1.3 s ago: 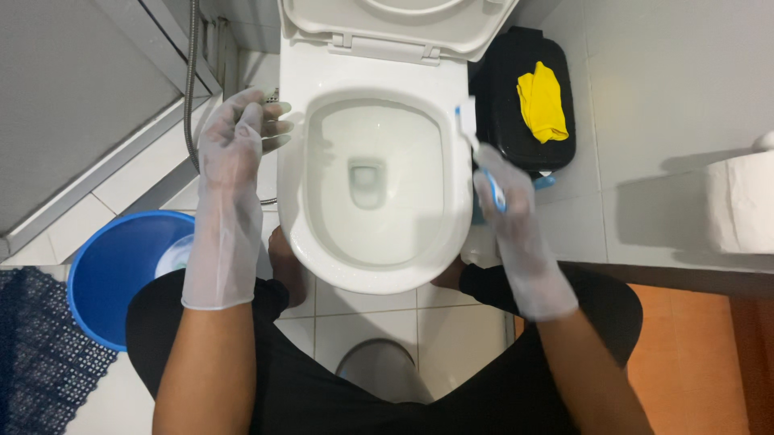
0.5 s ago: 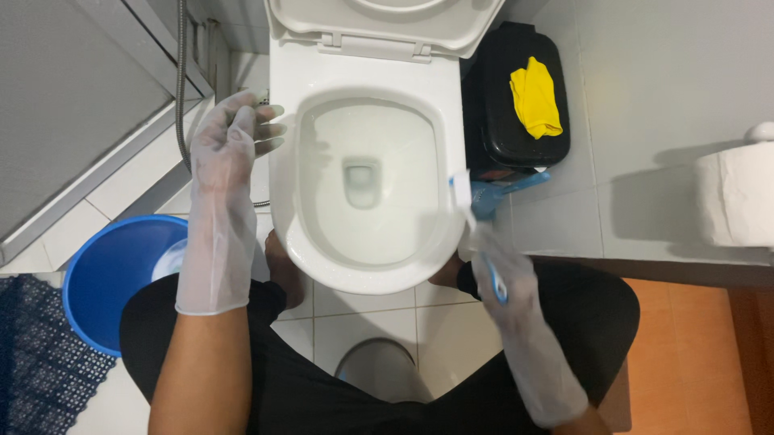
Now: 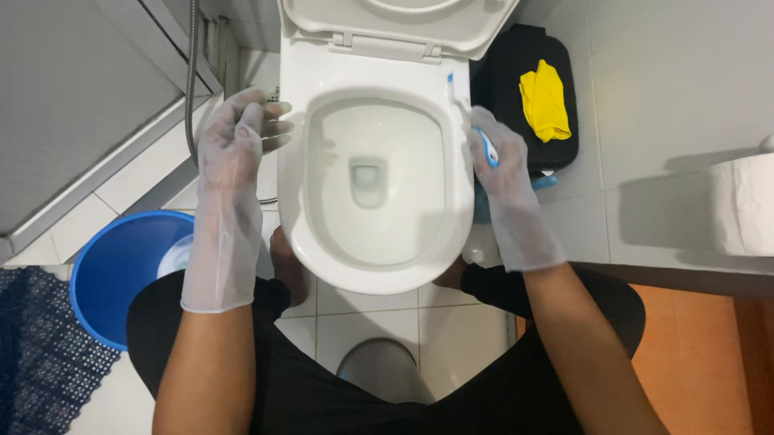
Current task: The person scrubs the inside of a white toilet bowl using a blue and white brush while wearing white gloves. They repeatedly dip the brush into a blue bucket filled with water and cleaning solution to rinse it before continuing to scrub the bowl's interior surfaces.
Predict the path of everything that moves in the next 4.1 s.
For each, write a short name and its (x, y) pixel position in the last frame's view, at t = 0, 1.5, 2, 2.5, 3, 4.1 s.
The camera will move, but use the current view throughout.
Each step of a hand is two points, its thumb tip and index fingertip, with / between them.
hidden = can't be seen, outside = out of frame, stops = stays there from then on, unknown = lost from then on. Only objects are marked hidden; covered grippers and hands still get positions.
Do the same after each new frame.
blue and white scrub brush: (473, 121) (469, 104) (477, 216) (474, 214) (457, 217) (458, 206)
left hand: (257, 109)/(262, 94) (257, 111)/(262, 98) (272, 118)/(280, 105) (426, 228)/(427, 215) (433, 208)/(438, 203) (457, 226)/(462, 212)
right hand: (455, 137)/(455, 126) (455, 111)/(455, 113) (475, 205)/(477, 222) (469, 220)/(468, 206) (458, 255)/(455, 211) (470, 230)/(477, 201)

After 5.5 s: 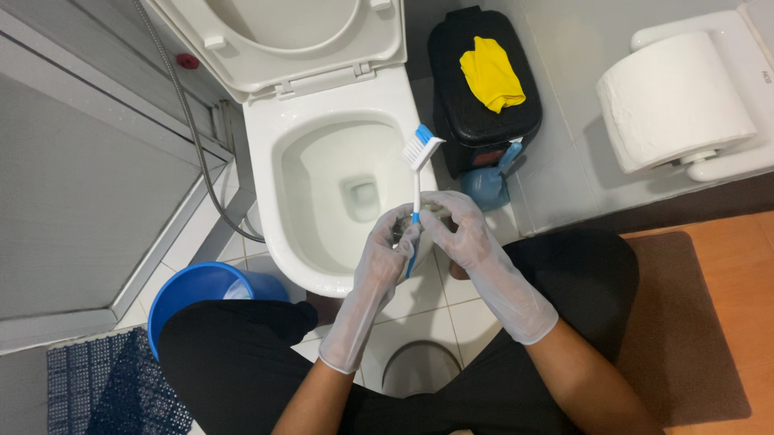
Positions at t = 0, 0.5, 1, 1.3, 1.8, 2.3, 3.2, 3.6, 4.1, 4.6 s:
blue and white scrub brush: (417, 205) (418, 208) (427, 212) (425, 214) (109, 248) (207, 324) (191, 332) (183, 335) (224, 317) (254, 304)
left hand: (415, 226)/(415, 207) (421, 227)/(413, 207) (425, 234)/(420, 214) (425, 240)/(418, 217) (111, 274)/(111, 258) (205, 337)/(208, 333) (212, 339)/(199, 323) (191, 343)/(178, 345) (259, 316)/(256, 313) (265, 318)/(255, 318)
right hand: (418, 212)/(418, 196) (419, 212)/(421, 197) (432, 199)/(430, 193) (431, 198)/(431, 196) (434, 221)/(422, 209) (423, 227)/(421, 219) (411, 239)/(415, 228) (455, 223)/(458, 214) (388, 241)/(392, 227) (413, 222)/(413, 209)

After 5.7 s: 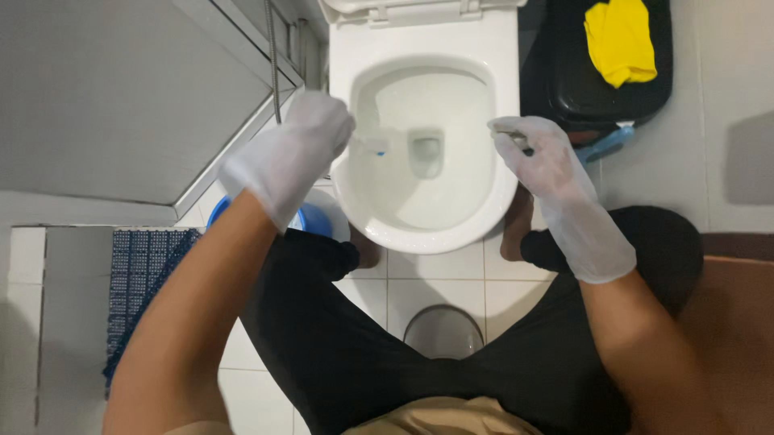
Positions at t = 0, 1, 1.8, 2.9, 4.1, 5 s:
blue and white scrub brush: (351, 139) (354, 140) (363, 159) (351, 187) (363, 124) (359, 110)
left hand: (334, 137)/(339, 141) (336, 136)/(339, 138) (353, 138)/(351, 150) (336, 168)/(332, 166) (352, 114)/(355, 113) (358, 98)/(356, 91)
right hand: (495, 134)/(492, 122) (502, 128)/(501, 117) (502, 129)/(498, 118) (491, 132)/(491, 121) (494, 127)/(493, 116) (479, 130)/(476, 118)

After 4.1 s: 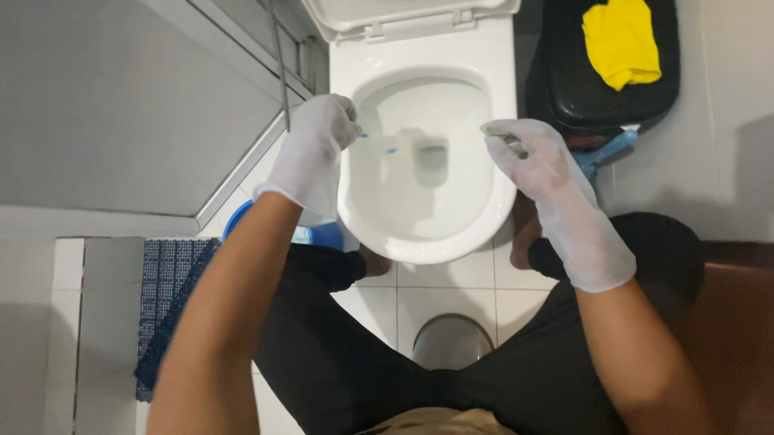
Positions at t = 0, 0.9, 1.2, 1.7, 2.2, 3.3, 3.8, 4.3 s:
blue and white scrub brush: (363, 135) (361, 122) (351, 122) (353, 113) (358, 121) (360, 121) (365, 155) (374, 159)
left hand: (352, 126)/(355, 125) (360, 110)/(358, 103) (358, 117)/(357, 113) (343, 97)/(345, 93) (352, 107)/(353, 108) (348, 111)/(354, 118) (363, 125)/(361, 135) (366, 135)/(364, 140)
right hand: (488, 136)/(487, 125) (473, 139)/(471, 127) (475, 137)/(474, 125) (483, 137)/(482, 125) (478, 140)/(477, 128) (472, 144)/(471, 132) stops

